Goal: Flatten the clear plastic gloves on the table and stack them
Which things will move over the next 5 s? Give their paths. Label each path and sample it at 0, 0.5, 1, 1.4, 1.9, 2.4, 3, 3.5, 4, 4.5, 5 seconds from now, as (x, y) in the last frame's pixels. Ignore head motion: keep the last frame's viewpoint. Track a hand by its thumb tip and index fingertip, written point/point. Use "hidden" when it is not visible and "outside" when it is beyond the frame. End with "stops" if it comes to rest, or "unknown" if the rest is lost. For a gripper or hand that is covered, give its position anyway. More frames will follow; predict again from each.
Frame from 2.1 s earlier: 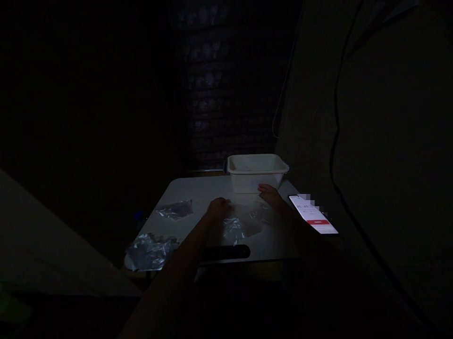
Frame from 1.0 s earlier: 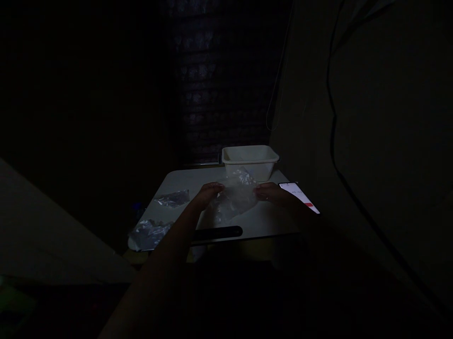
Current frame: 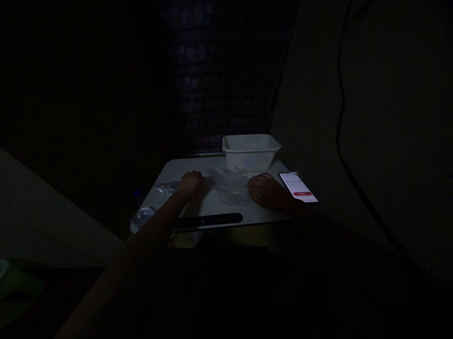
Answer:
clear plastic glove: (229, 185) (229, 187) (233, 191) (229, 188) (235, 191) (236, 188) (236, 189) (238, 189) (237, 189) (234, 189) (232, 191)
left hand: (201, 184)/(201, 186) (234, 200)/(234, 194) unknown
right hand: (251, 195)/(248, 196) (241, 202)/(238, 200) (255, 195)/(253, 192) (231, 201)/(228, 191) (258, 191)/(257, 190) (266, 177)/(263, 179) (259, 184)/(256, 180) (265, 179)/(260, 173) (264, 186)/(262, 177) (245, 187)/(244, 178) (237, 189)/(234, 181)

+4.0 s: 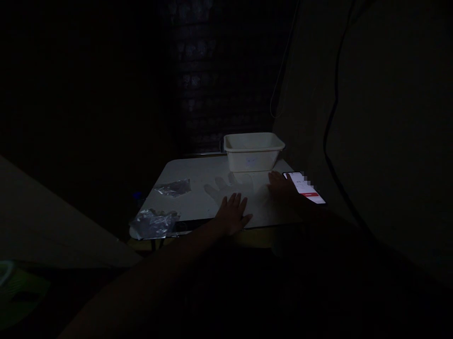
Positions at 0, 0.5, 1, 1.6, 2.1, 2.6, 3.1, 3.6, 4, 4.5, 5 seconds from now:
right hand: (267, 187)/(265, 178) (248, 188)/(246, 179) (239, 190)/(236, 182) (241, 193)/(239, 184) (246, 192)/(244, 182) (256, 189)/(249, 185) (268, 195)/(258, 190) (272, 189)/(270, 190) unknown

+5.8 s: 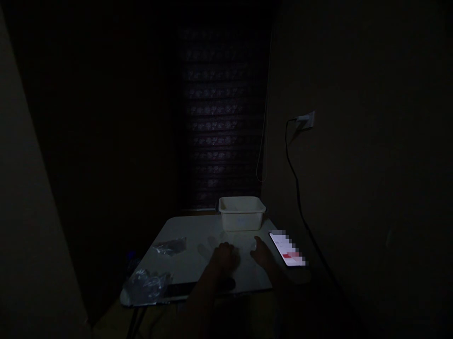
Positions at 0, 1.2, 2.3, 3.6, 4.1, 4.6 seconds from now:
left hand: (237, 256)/(236, 254) (233, 239)/(230, 238) (238, 254)/(235, 256) (240, 278)/(240, 261) unknown
right hand: (254, 252)/(254, 237) (255, 241)/(257, 238) (256, 258)/(254, 257) (251, 254)/(254, 254) unknown

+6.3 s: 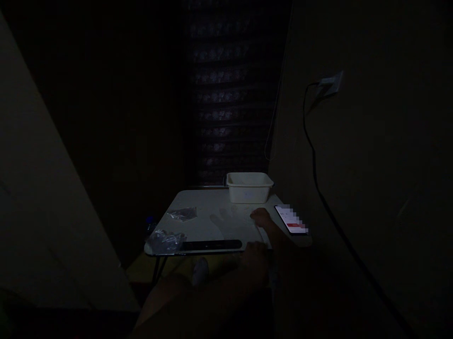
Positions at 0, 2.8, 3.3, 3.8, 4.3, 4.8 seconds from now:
right hand: (248, 213)/(249, 215) (251, 229)/(248, 230) stops

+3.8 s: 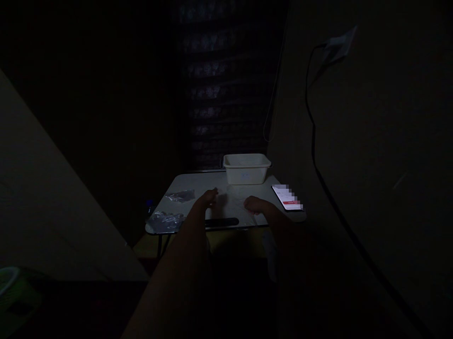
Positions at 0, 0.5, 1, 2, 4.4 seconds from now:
left hand: (216, 189)/(219, 195) (220, 190)/(222, 199) (218, 190)/(219, 202) (220, 202)/(220, 201) (230, 211)/(228, 209)

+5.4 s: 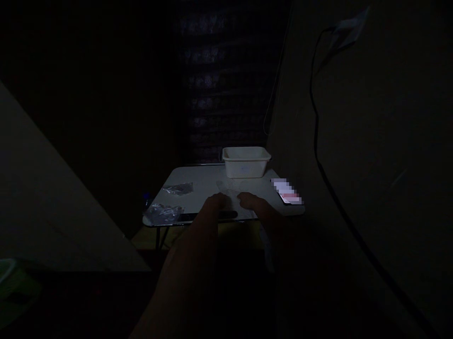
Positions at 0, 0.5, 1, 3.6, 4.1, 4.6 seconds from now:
right hand: (241, 204)/(237, 202) (243, 202)/(238, 200) (242, 204)/(236, 201) (249, 197)/(250, 199) (251, 201)/(250, 202) (252, 202)/(250, 198)

